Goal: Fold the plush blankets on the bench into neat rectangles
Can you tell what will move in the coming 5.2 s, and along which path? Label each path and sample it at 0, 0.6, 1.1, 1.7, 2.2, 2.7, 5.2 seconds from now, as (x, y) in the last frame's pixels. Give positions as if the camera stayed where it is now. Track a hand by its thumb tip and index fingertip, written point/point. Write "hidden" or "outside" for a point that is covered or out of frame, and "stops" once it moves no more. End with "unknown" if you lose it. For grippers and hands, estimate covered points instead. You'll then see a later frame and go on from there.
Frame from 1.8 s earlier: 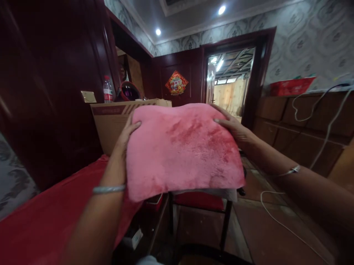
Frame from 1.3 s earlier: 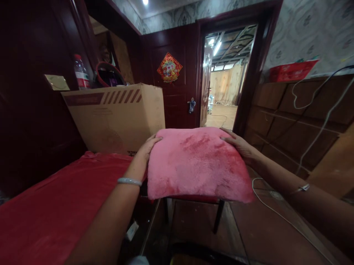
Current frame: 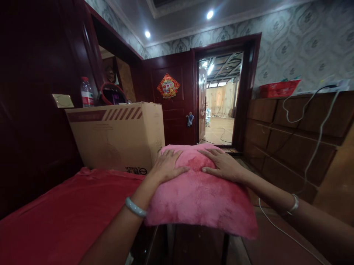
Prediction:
right hand: (201, 169)/(197, 151) (193, 179)/(186, 155) outside outside outside outside outside

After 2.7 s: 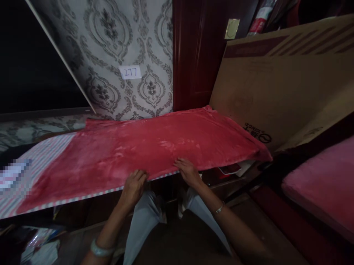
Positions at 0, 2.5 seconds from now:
red plush blanket: (149, 149) (122, 144)
left hand: (143, 179)/(150, 176) (31, 192)/(40, 187)

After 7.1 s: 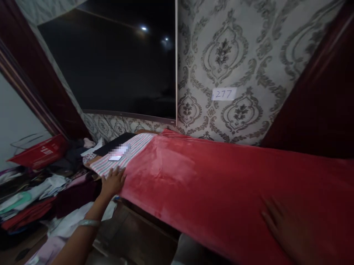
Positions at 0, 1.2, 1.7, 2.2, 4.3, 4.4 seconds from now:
right hand: (263, 213)/(261, 197) (268, 176)/(266, 168) outside outside outside outside

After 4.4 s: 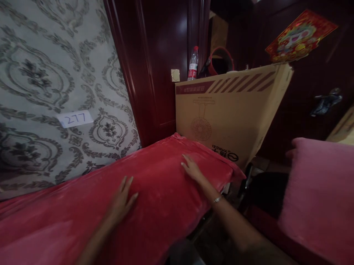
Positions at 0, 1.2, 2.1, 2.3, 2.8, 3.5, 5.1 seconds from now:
red plush blanket: (136, 202) (137, 190) (137, 195) (137, 196) (139, 199) (142, 204) (131, 216)
left hand: (133, 191)/(131, 178) (132, 188)/(131, 181) (132, 189)/(132, 181) (133, 190)/(132, 182) (134, 192)/(133, 183) (133, 191)/(130, 183) outside
right hand: (181, 163)/(180, 155) (157, 162)/(155, 164) (151, 169)/(150, 168) (153, 159)/(154, 153) unknown

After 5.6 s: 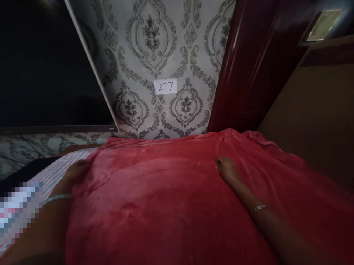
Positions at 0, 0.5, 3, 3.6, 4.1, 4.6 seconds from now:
red plush blanket: (191, 199) (186, 205) (194, 226) (178, 182) (182, 182) (184, 184)
right hand: (218, 163)/(215, 165) (227, 160)/(225, 160) (270, 125)/(267, 124) (215, 134)/(216, 135) (212, 150)/(209, 147) (222, 199)/(213, 192)

